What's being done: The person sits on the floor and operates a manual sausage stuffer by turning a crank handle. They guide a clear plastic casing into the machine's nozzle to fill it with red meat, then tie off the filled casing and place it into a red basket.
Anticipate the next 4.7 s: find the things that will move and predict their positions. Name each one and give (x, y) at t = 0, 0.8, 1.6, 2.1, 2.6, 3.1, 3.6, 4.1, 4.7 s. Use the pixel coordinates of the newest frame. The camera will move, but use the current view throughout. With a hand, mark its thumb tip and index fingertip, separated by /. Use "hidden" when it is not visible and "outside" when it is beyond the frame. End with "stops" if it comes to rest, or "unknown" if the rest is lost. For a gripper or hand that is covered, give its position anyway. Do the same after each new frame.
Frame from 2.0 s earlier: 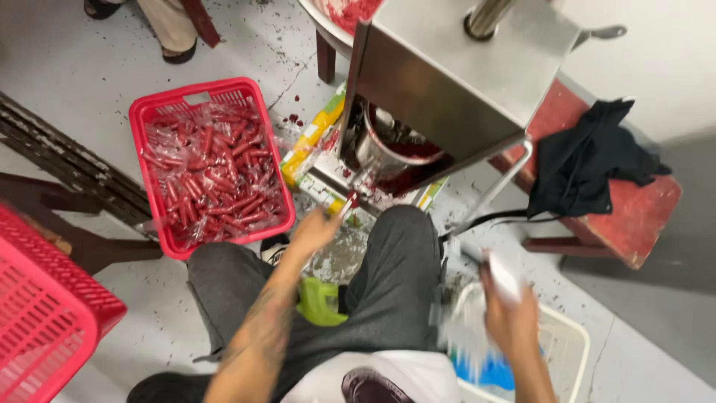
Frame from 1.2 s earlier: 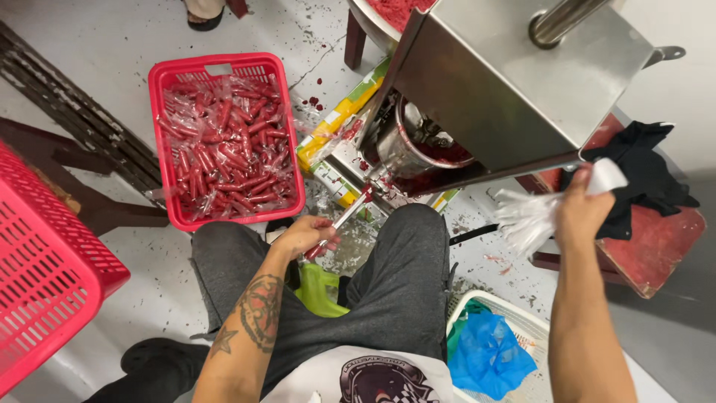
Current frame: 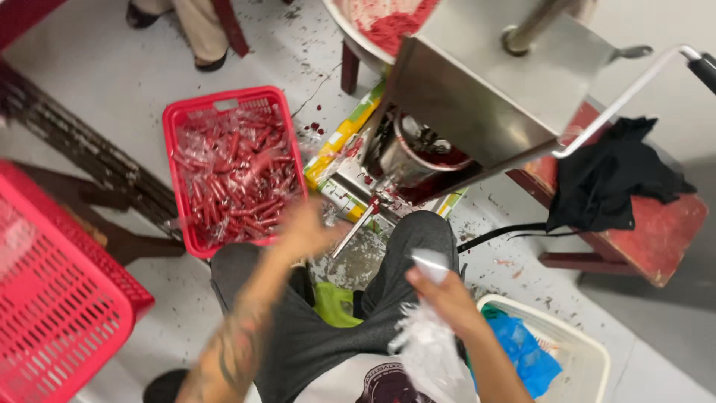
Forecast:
metal crank handle with black grip: (643, 81) (643, 81) (643, 81) (600, 109) (519, 224) (515, 213) (540, 172) stops
bundle of clear plastic casings: (428, 330) (413, 313) (429, 310) (633, 158) (544, 350) (530, 331) (480, 299) (417, 330) (409, 321)
single clear sausage casing: hidden (377, 279) (331, 258) (352, 235) (330, 261) (328, 269) (319, 263) hidden hidden
left hand: (351, 243)/(331, 224) (371, 264)/(361, 267) (339, 266)/(339, 269) (349, 254)/(347, 254) (343, 254)/(345, 258) (339, 264)/(346, 263) (321, 253)/(324, 264) (414, 292)/(401, 280) (380, 268)/(385, 264)
right hand: (410, 280)/(411, 283) (397, 289)/(402, 285) (420, 272)/(422, 280) (665, 124)/(669, 101) (546, 309)/(540, 334) (532, 286)/(524, 298) (491, 254)/(477, 267) (403, 296)/(396, 291) (387, 295)/(388, 292)

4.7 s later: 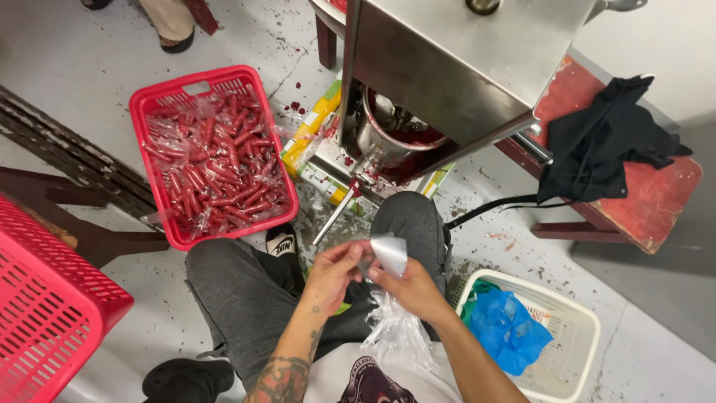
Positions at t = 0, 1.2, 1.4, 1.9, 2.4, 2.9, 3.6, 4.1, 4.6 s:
metal crank handle with black grip: (526, 141) (526, 141) (526, 141) (526, 141) (526, 141) (539, 150) hidden hidden (528, 200)
bundle of clear plastic casings: (394, 305) (369, 304) (373, 307) (408, 293) (420, 290) (538, 205) hidden hidden (558, 310)
single clear sausage casing: (364, 261) (339, 257) (285, 245) (321, 261) (302, 248) (351, 197) (322, 241) (313, 251) (315, 251)
left hand: (362, 252)/(368, 248) (341, 255)/(342, 248) (300, 238)/(297, 230) (338, 268)/(325, 264) (304, 260)/(304, 251) (356, 198)/(354, 211) (334, 232)/(337, 234) (328, 238)/(330, 244) (326, 254)/(333, 244)
right hand: (371, 279)/(372, 276) (349, 284)/(355, 280) (350, 285)/(356, 281) (385, 268)/(390, 256) (401, 259)/(405, 253) (564, 179)/(566, 169) unknown

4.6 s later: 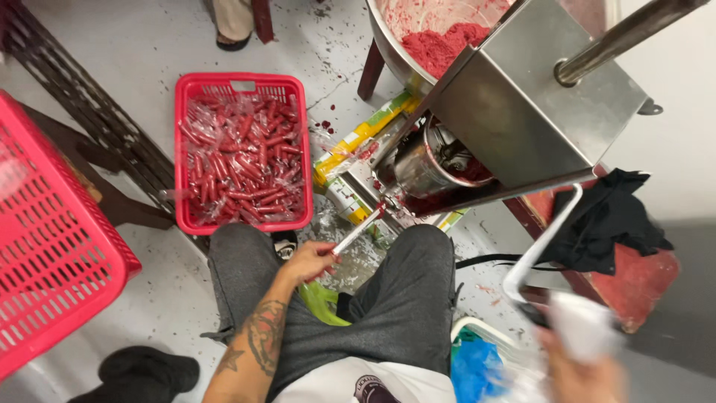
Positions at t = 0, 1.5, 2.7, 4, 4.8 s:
metal crank handle with black grip: (535, 249) (517, 204) (517, 204) hidden (638, 135)
bundle of clear plastic casings: (548, 358) (393, 315) (421, 311) hidden (625, 208)
single clear sausage casing: hidden (373, 265) (311, 252) (335, 248) (321, 263)
left hand: (336, 263)/(343, 255) (369, 261)/(370, 260) (311, 263)/(312, 261) (349, 239)/(351, 249) (345, 252)/(343, 262)
right hand: (559, 337)/(563, 320) (377, 287)/(378, 286) (405, 280)/(413, 285) unknown

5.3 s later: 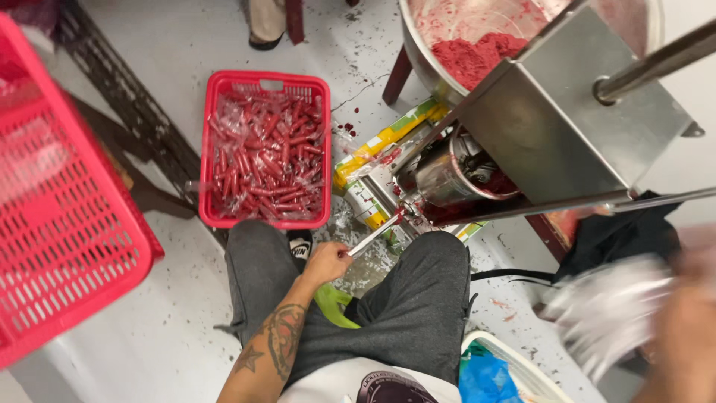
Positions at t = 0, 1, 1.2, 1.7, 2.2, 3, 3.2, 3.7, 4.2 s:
metal crank handle with black grip: (677, 198) (539, 244) (539, 244) (539, 244) (539, 244) (682, 191) (604, 231) (540, 245) (572, 224)
bundle of clear plastic casings: (615, 308) (405, 342) (407, 343) (429, 342) (437, 348) (681, 251) (562, 274) (525, 342) (518, 306)
single clear sausage casing: hidden (383, 291) (381, 291) (316, 257) (340, 257) (380, 223) (351, 249) (336, 262) (334, 256)
left hand: (346, 260)/(349, 263) (382, 286)/(384, 283) (380, 281)/(374, 284) (315, 265)/(315, 260) (346, 267)/(346, 267) (387, 238)/(375, 241) (367, 246)/(366, 254) (354, 253)/(355, 260) (346, 262)/(350, 255)
right hand: (651, 260)/(636, 256) (386, 305)/(385, 304) (395, 311)/(395, 310) (421, 302)/(423, 308) (440, 312)/(437, 319) (677, 243)/(672, 235) (593, 241)/(586, 251) (532, 297)/(526, 314) (531, 272)/(530, 283)

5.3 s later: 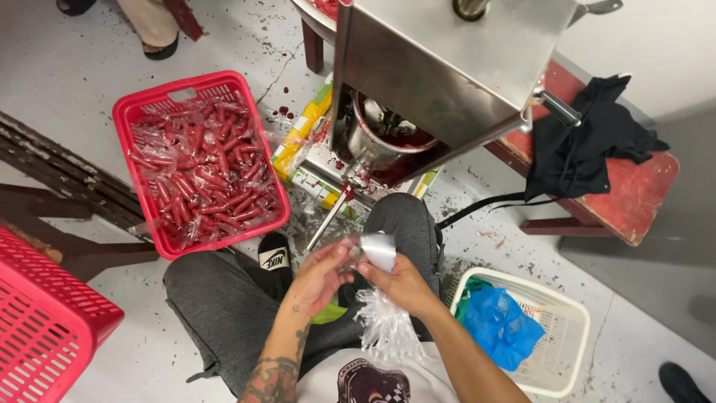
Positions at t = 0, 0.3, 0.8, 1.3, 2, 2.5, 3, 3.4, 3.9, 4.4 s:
metal crank handle with black grip: (543, 101) (543, 101) (543, 101) (543, 101) (485, 201) (489, 205) (493, 210) (484, 162) stops
bundle of clear plastic casings: (384, 302) (387, 300) (413, 283) (416, 276) (500, 317) (515, 317) (531, 317) (420, 301) (386, 310) (377, 300)
single clear sausage casing: (352, 255) (349, 266) (283, 252) (311, 241) (319, 235) (307, 253) (303, 262) hidden hidden hidden
left hand: (349, 255)/(353, 245) (337, 253)/(329, 261) (288, 263)/(285, 256) (318, 245)/(319, 246) (331, 226)/(336, 232) (321, 242)/(323, 247) (317, 259)/(324, 255) (264, 202)/(243, 176) (362, 267)/(357, 251) (339, 250)/(333, 255)
right hand: (363, 274)/(362, 273) (368, 273)/(371, 271) (395, 250)/(400, 251) (428, 235)/(423, 241) (496, 280)/(502, 259) unknown

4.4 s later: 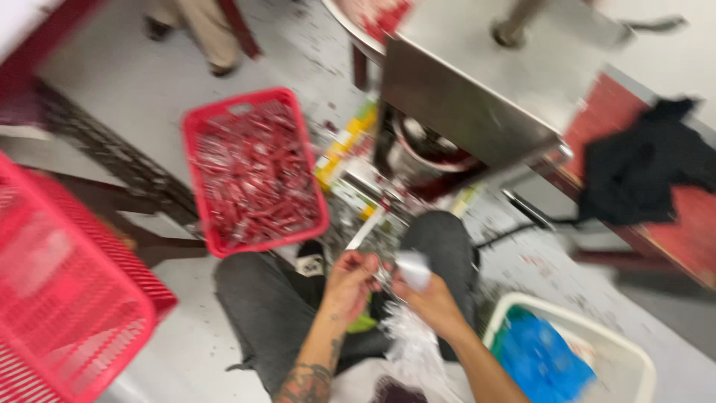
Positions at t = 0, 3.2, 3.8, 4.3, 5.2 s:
metal crank handle with black grip: (517, 190) (540, 220) (528, 196) stops
bundle of clear plastic casings: (412, 319) (557, 326) (416, 332) (413, 330) (451, 315)
single clear sausage casing: (380, 272) (348, 262) hidden hidden hidden
single clear sausage casing: hidden hidden hidden (385, 279) (345, 269)
left hand: (377, 265)/(371, 269) (354, 264)/(355, 267) (400, 290)/(392, 277) (376, 276)/(381, 274) (349, 278)/(350, 271)
right hand: (395, 290)/(401, 287) (543, 309)/(565, 292) (388, 306)/(389, 299) (392, 299)/(394, 295) (437, 280)/(441, 281)

